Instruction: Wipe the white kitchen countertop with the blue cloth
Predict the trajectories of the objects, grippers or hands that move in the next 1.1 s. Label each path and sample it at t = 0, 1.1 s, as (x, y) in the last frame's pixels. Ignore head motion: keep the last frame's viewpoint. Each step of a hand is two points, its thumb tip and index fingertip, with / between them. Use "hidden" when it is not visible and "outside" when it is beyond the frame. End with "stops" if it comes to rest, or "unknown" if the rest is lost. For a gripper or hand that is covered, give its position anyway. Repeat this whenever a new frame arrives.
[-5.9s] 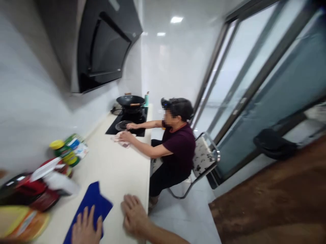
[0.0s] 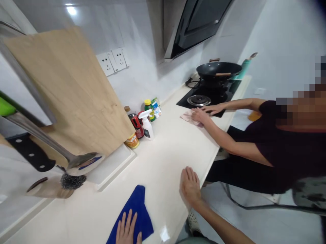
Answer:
blue cloth: (132, 218) (142, 160)
left hand: (135, 231)/(136, 214) (148, 157)/(144, 150)

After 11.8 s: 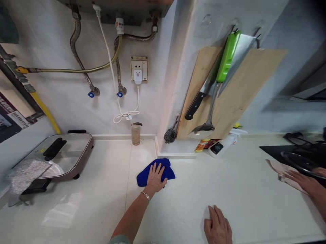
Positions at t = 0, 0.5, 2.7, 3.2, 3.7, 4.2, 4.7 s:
blue cloth: (156, 173) (140, 203) (118, 163) (142, 188) (180, 188) (185, 171) (180, 173)
left hand: (166, 179)/(164, 167) (147, 213)/(150, 195) (128, 161)/(122, 155) (150, 193)/(150, 179) (189, 206)/(191, 188) (193, 182)/(196, 171) (186, 180)/(190, 171)

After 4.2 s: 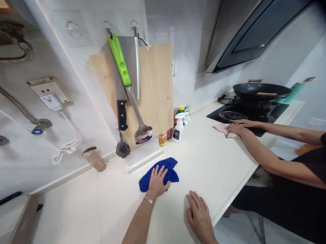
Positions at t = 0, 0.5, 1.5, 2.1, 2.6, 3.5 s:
blue cloth: (159, 175) (154, 180) (136, 234) (141, 221) (151, 193) (155, 195)
left hand: (168, 182)/(167, 169) (161, 184)/(162, 172) (140, 232)/(143, 217) (159, 213)/(157, 196) (169, 192)/(166, 177) (173, 198)/(172, 182)

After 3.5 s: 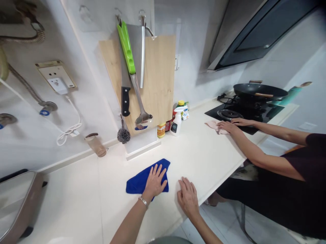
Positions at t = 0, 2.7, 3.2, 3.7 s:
blue cloth: (150, 179) outside outside (88, 217)
left hand: (166, 182)/(166, 169) outside outside/(37, 243) (103, 198)/(99, 188)

